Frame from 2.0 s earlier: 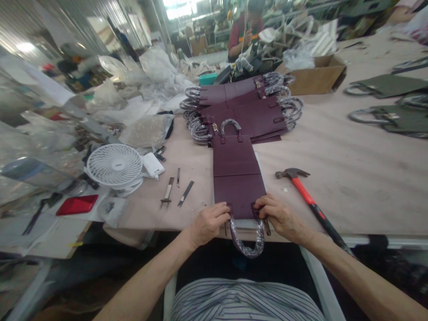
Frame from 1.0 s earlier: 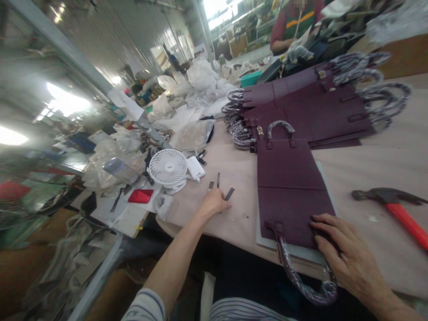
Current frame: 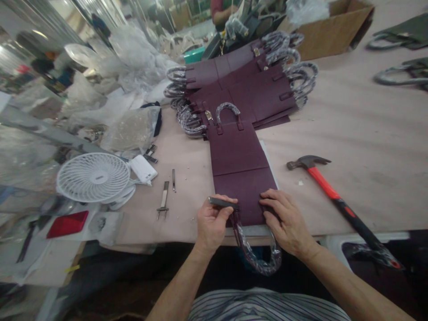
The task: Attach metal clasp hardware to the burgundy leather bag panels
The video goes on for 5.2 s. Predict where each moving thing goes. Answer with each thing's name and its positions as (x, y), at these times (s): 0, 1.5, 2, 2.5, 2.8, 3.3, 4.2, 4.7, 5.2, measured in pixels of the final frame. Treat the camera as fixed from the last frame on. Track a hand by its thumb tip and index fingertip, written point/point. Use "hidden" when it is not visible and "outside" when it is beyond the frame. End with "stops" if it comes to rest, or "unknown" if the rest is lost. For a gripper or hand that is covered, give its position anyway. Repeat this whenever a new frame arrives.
claw hammer with orange and black handle: (336, 198) (336, 198) (336, 198) (336, 198) (336, 198) (336, 198) (340, 210) (354, 233) (334, 205)
flat dark metal punch: (223, 203) (239, 211) (238, 211) (240, 211) (240, 212) (244, 211) (246, 212) (248, 210) (249, 209)
left hand: (232, 205)/(226, 201) (242, 212)/(244, 210) (242, 212)/(243, 209) (243, 213)/(245, 210) (242, 212)/(245, 210) (244, 212)/(249, 210) stops
right hand: (267, 210)/(260, 204) (269, 210)/(261, 204) (269, 210)/(262, 205) (270, 211)/(261, 205) (269, 211)/(261, 205) (268, 211)/(261, 205) (321, 202)/(326, 208) (365, 267)/(371, 266) (331, 222)/(339, 234)

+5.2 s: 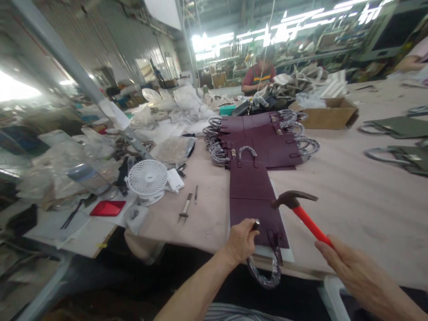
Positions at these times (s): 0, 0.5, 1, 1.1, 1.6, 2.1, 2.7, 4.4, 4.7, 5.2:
claw hammer with orange and black handle: (318, 234) (315, 242) (315, 242) (315, 242) (315, 242) (315, 242) (316, 243) hidden (336, 236) (317, 234)
flat dark metal punch: (256, 226) (255, 227) (245, 220) (246, 222) (252, 224) (254, 224) (258, 225) stops
right hand: (314, 243)/(322, 257) (282, 233)/(279, 222) (276, 234)/(267, 224) (275, 234)/(267, 224) (275, 235)/(267, 223) (276, 234)/(268, 224) (310, 244)/(312, 237) unknown

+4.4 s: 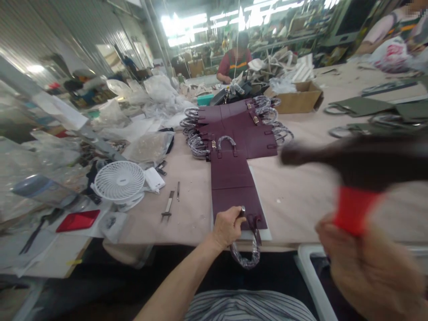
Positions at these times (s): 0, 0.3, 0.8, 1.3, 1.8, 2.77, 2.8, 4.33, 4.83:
claw hammer with orange and black handle: hidden (303, 212) (290, 212) (290, 212) (290, 212) (290, 212) (290, 212) (306, 209) (275, 233)
flat dark metal punch: (242, 211) (241, 212) (240, 214) (189, 196) (188, 210) stops
thin round metal punch: (179, 190) (179, 190) (179, 190) (179, 190) (179, 188) (229, 206) (230, 206) (239, 212) (238, 216)
left hand: (241, 219)/(244, 217) (241, 219)/(244, 217) (241, 215)/(242, 215) (194, 203)/(193, 205) (180, 188)/(176, 190) (233, 208)/(233, 209) (233, 208)/(233, 209) (239, 216)/(243, 219) (239, 217)/(243, 218)

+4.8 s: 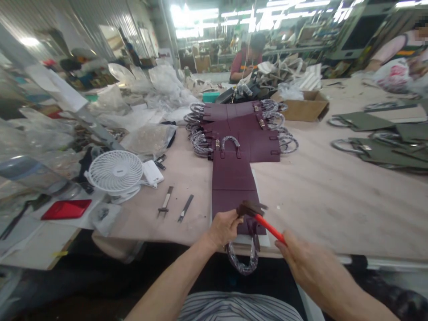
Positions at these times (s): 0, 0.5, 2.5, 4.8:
burgundy leather bag panel: (234, 189) (234, 189) outside hidden
burgundy leather bag panel: (244, 143) (244, 143) (244, 143) (251, 148)
claw hammer with orange and black handle: (280, 237) (294, 219) hidden (289, 221)
thin round metal punch: (239, 216) (242, 213) hidden (207, 208)
left hand: (241, 217)/(245, 219) (241, 216)/(244, 218) (314, 284)/(304, 270) (242, 210)/(237, 202)
right hand: (284, 238)/(295, 250) (287, 217)/(289, 217) unknown

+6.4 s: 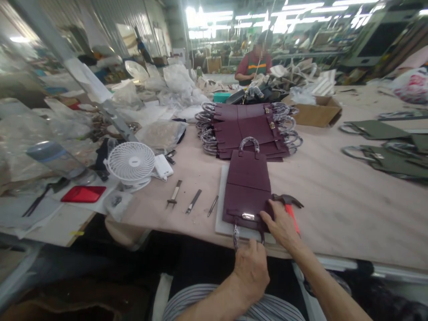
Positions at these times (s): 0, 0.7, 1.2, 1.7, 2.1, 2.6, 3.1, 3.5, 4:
burgundy leather bag panel: (248, 186) (243, 182) (245, 181) (247, 179) (247, 177) (248, 175) (247, 175) stops
flat dark metal punch: (193, 201) (193, 201) (196, 196) (196, 193) (215, 197) (216, 204) (212, 204) (192, 194) (190, 195)
left hand: (257, 257)/(260, 253) (248, 246)/(250, 247) (193, 203)/(189, 201) (203, 197)/(198, 199) (222, 201)/(216, 197) (221, 206)/(221, 203) (217, 204)/(216, 203) (190, 193)/(189, 191) (176, 194)/(174, 191)
right hand: (263, 208)/(268, 198) (250, 221)/(248, 208) stops

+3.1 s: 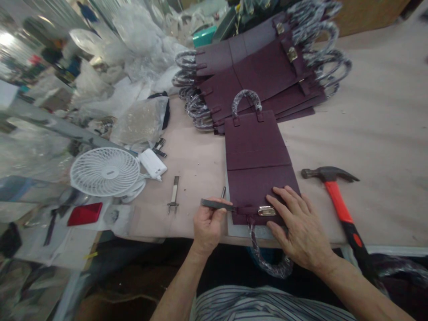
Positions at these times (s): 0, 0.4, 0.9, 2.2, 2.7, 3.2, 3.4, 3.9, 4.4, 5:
flat dark metal punch: (217, 205) (193, 191) stops
two-pronged metal punch with crossbar: (174, 193) (174, 193) (174, 189) (203, 205) (216, 202) (217, 200) (217, 200) (216, 200) (221, 201) (220, 201)
left hand: (223, 207)/(222, 204) (189, 193)/(189, 189) (176, 194)/(173, 191) (215, 209)/(213, 203) (227, 206)/(227, 201) (227, 205)/(228, 201) (227, 205)/(228, 200) (227, 205)/(227, 201) (232, 206)/(232, 202) (231, 206)/(231, 202)

